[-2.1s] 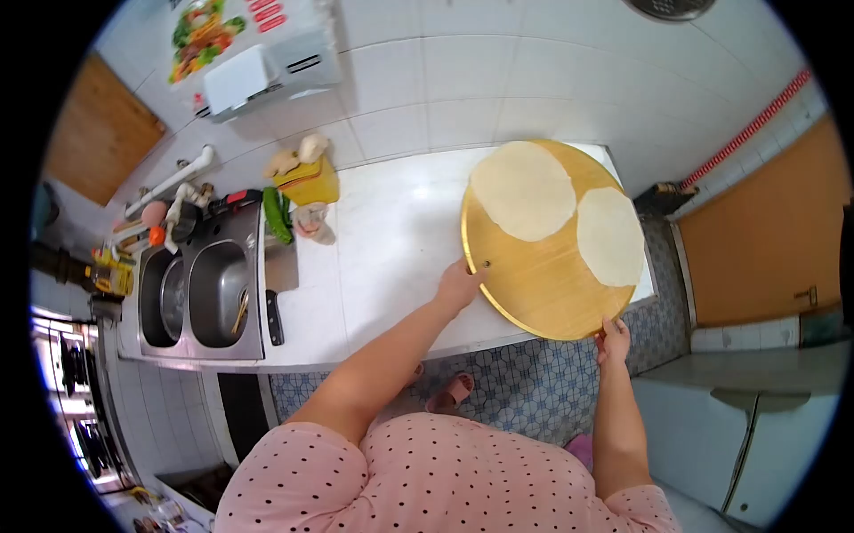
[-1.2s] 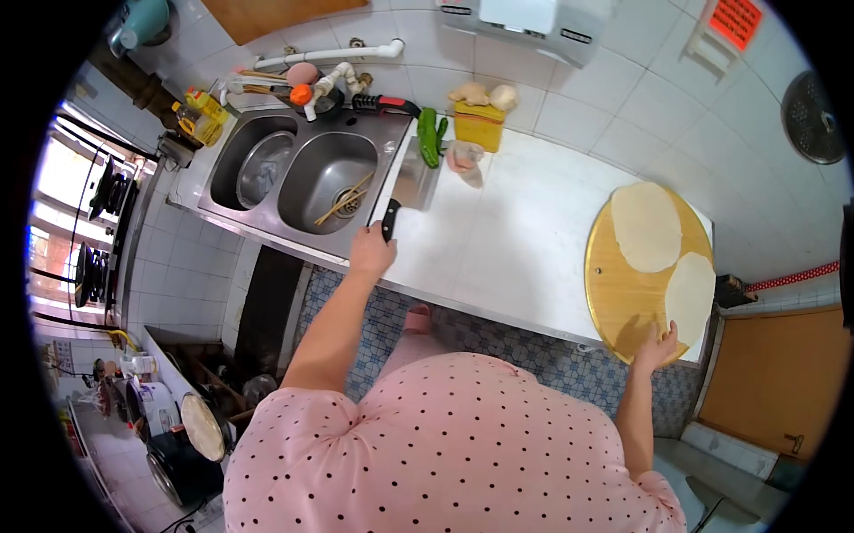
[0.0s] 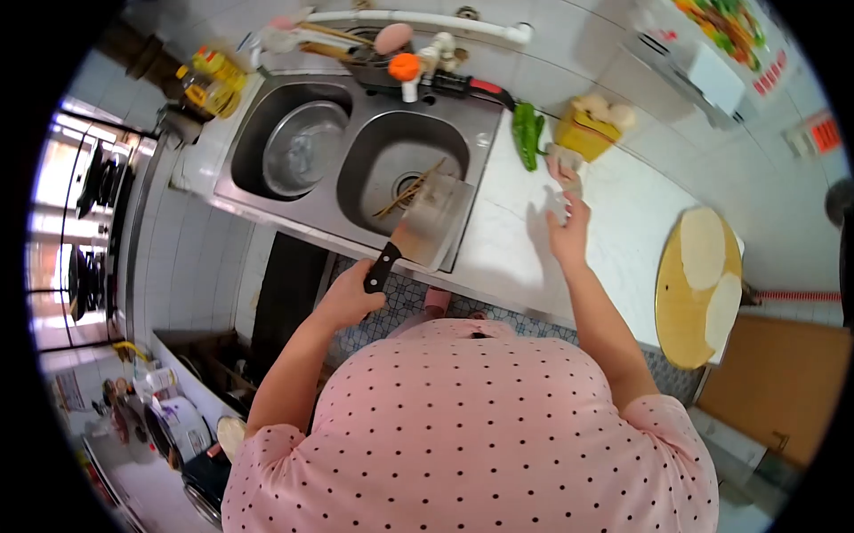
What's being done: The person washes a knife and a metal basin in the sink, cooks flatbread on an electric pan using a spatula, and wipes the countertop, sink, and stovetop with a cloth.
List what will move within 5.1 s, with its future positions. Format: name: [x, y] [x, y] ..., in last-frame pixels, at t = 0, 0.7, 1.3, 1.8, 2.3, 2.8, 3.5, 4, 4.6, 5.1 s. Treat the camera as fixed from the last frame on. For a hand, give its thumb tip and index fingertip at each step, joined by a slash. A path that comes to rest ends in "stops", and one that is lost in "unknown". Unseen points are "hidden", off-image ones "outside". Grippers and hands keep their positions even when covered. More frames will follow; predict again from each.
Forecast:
cleaver with black handle: [423, 232] [515, 229] [517, 219] [304, 170] [282, 157] [297, 159] [300, 156] [301, 146] [302, 152] [298, 152]
small gray dishcloth: hidden hidden hidden hidden [260, 140] [285, 138] [315, 139] [299, 146] [293, 142] [298, 130]
left hand: [382, 297]/[379, 270] [451, 261]/[457, 240] [457, 245]/[455, 224] [269, 227]/[270, 221] [273, 180]/[279, 185] [298, 159]/[300, 151] [322, 155]/[333, 146] [302, 175]/[319, 166] [302, 160]/[314, 158] [302, 154]/[313, 145]
right hand: [549, 215]/[565, 194] [612, 277]/[629, 263] [605, 271]/[622, 258] [460, 193]/[476, 170] [272, 175]/[266, 188] [286, 180]/[289, 186] stops

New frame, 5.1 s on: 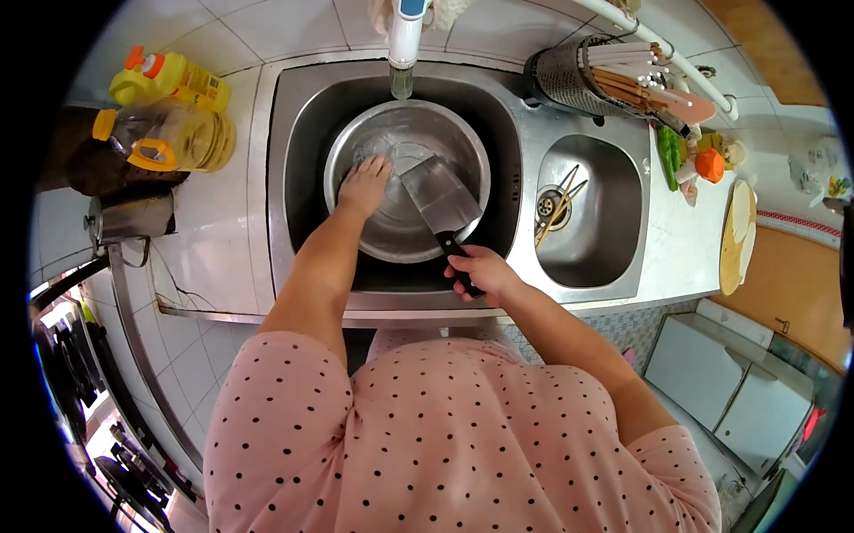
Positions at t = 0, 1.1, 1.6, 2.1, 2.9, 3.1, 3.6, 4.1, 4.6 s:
cleaver with black handle: [444, 207] [453, 206] [451, 213] [459, 221] [442, 213] [450, 217] [445, 211] [453, 214] [440, 212]
small gray dishcloth: [372, 152] [361, 180] [417, 189] [445, 184] [379, 187] [415, 183] [405, 192] [430, 199] [392, 203]
left hand: [382, 185]/[390, 166] [369, 200]/[372, 192] [412, 190]/[414, 177] [444, 201]/[463, 185] [388, 207]/[395, 190] [420, 204]/[427, 184] [409, 198]/[410, 194] [434, 205]/[440, 199] [395, 222]/[396, 219]
right hand: [451, 258]/[449, 262] [514, 268]/[507, 228] [517, 249]/[498, 219] [511, 253]/[493, 220] stops

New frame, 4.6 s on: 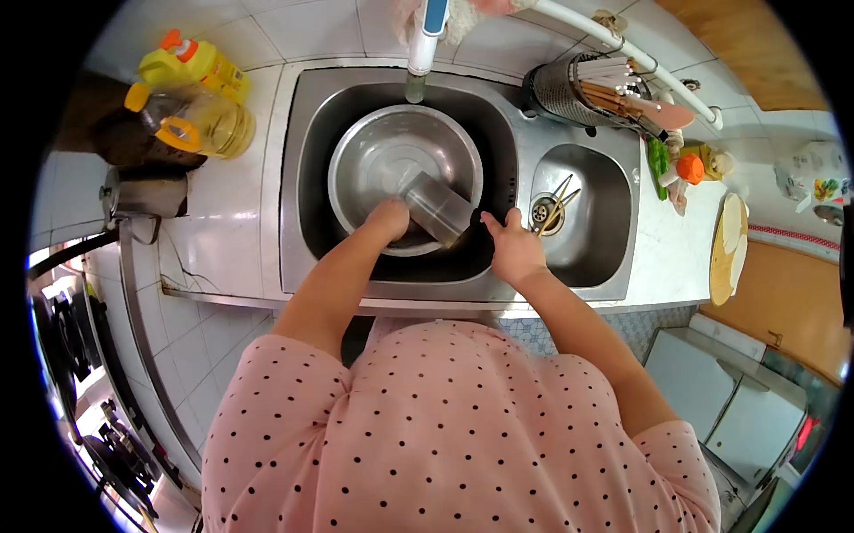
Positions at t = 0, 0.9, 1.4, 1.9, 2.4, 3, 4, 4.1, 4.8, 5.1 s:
cleaver with black handle: [442, 209] [449, 156] [441, 136] [407, 122] [439, 165] [429, 130] [462, 192] [429, 183] [413, 95] [622, 59]
small gray dishcloth: [396, 203] [381, 209] stops
blue and white faucet lever: [435, 16] [439, 31] [432, 36] [436, 37] [440, 34] [443, 33] [436, 11] stops
left hand: [398, 219]/[399, 218] [455, 22]/[463, 13] [453, 25]/[463, 13] [456, 30]/[464, 12] [465, 36]/[464, 18] [462, 43]/[470, 18] [470, 257]/[469, 246] [461, 255]/[462, 243] [310, 210]/[308, 177] [626, 75]/[648, 36]
right hand: [505, 251]/[492, 218] [524, 221]/[522, 185] [521, 195]/[515, 159] [486, 157]/[472, 122] [503, 226]/[497, 225] [472, 193]/[448, 192] [509, 289]/[503, 277] [496, 288]/[483, 267] [489, 235]/[486, 213] [561, 200]/[556, 188]

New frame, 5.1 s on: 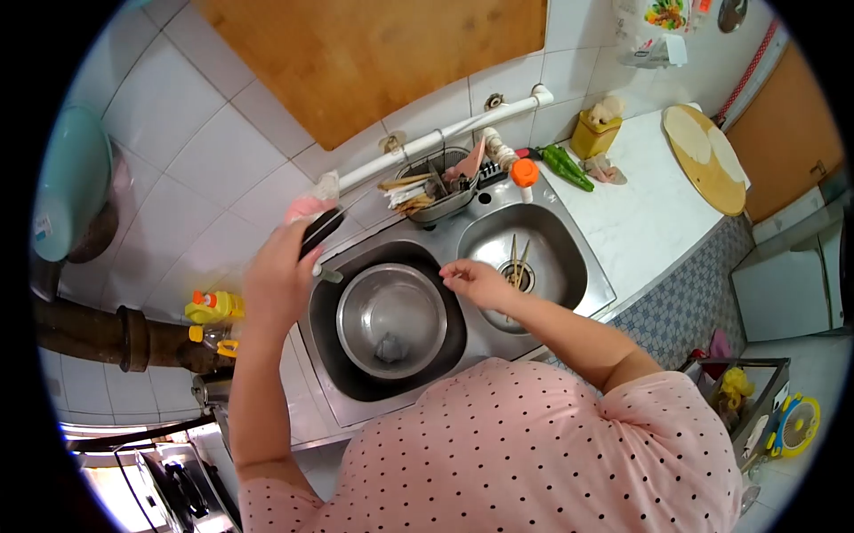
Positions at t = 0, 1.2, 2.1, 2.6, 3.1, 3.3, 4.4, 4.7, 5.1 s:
cleaver with black handle: [336, 220] [447, 110] [419, 129] [415, 131] [404, 137] stops
small gray dishcloth: [390, 348] [390, 348] [390, 348] [390, 348] [390, 348] [389, 347] [366, 360] [435, 372] [443, 365]
left hand: [316, 248]/[308, 221] [410, 154]/[421, 115] [375, 150]/[365, 141] [372, 148]/[364, 138] [318, 267]/[320, 250] [365, 345]/[367, 334] [369, 369]/[369, 367] [420, 367]/[421, 362] [431, 359]/[428, 350]
right hand: [445, 283]/[442, 276] [498, 97]/[495, 96] [483, 106]/[478, 112] [484, 115]/[484, 119] [482, 146]/[465, 133] [435, 289]/[423, 281] [427, 314]/[428, 319] [429, 314]/[433, 320] [431, 312]/[435, 316]

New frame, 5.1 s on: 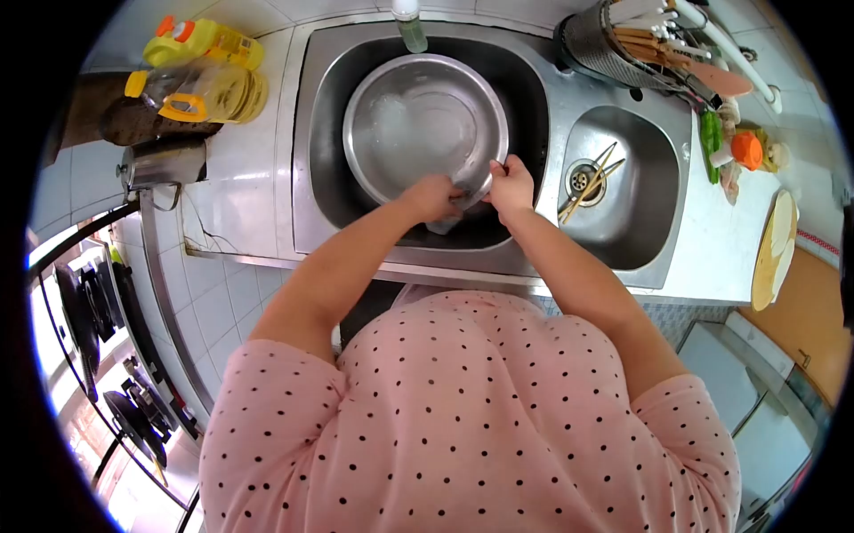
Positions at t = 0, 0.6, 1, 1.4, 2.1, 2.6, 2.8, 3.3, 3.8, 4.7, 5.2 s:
small gray dishcloth: [448, 216] [363, 154] [480, 164] [437, 164] [473, 155] [450, 197] [457, 175] [468, 146] [425, 116] [499, 105] [456, 84]
left hand: [456, 216]/[455, 200] [383, 165]/[380, 161] [473, 171]/[477, 161] [437, 185]/[443, 168] [472, 167]/[475, 157] [448, 203]/[455, 197] [461, 184]/[467, 180] [470, 156]/[476, 154] [427, 144]/[436, 131] [495, 112]/[497, 106] [458, 78]/[452, 71]
right hand: [492, 160]/[492, 167] [482, 168]/[483, 169] [482, 169]/[488, 162] [487, 171]/[495, 160] [492, 169]/[501, 160] [491, 168]/[499, 162] [491, 169]/[500, 163] [487, 170]/[499, 164] [490, 169]/[502, 160] [486, 170]/[504, 136] [486, 170]/[505, 137]

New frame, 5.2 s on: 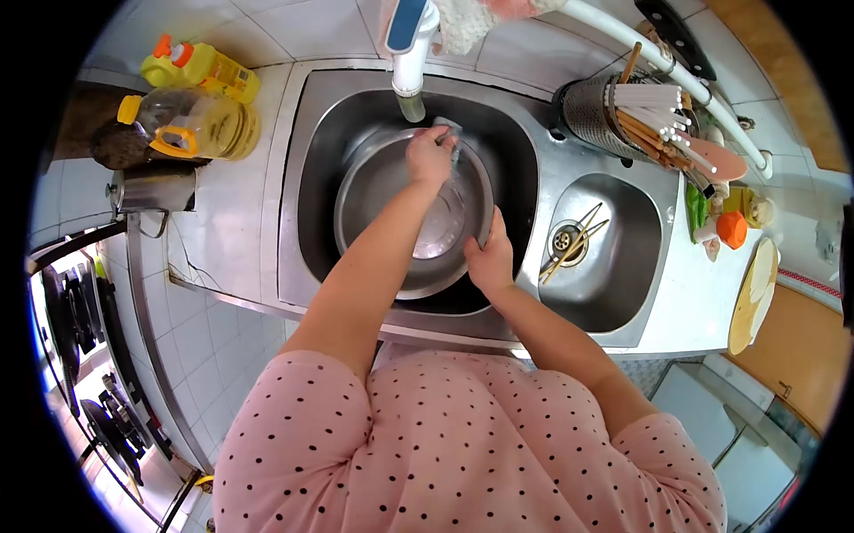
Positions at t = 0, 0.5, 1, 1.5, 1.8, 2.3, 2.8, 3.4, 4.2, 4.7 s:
small gray dishcloth: [448, 136] [355, 157] [353, 155] [358, 151] [388, 132] hidden hidden [453, 256] [448, 238] [444, 184]
left hand: [452, 137]/[446, 129] [362, 166]/[358, 160] [377, 184]/[355, 161] [381, 180]/[361, 154] [418, 159]/[401, 120] [409, 145]/[385, 124] [378, 182]/[357, 152] [452, 264]/[466, 242] [434, 263]/[459, 243] [458, 213]/[454, 190]

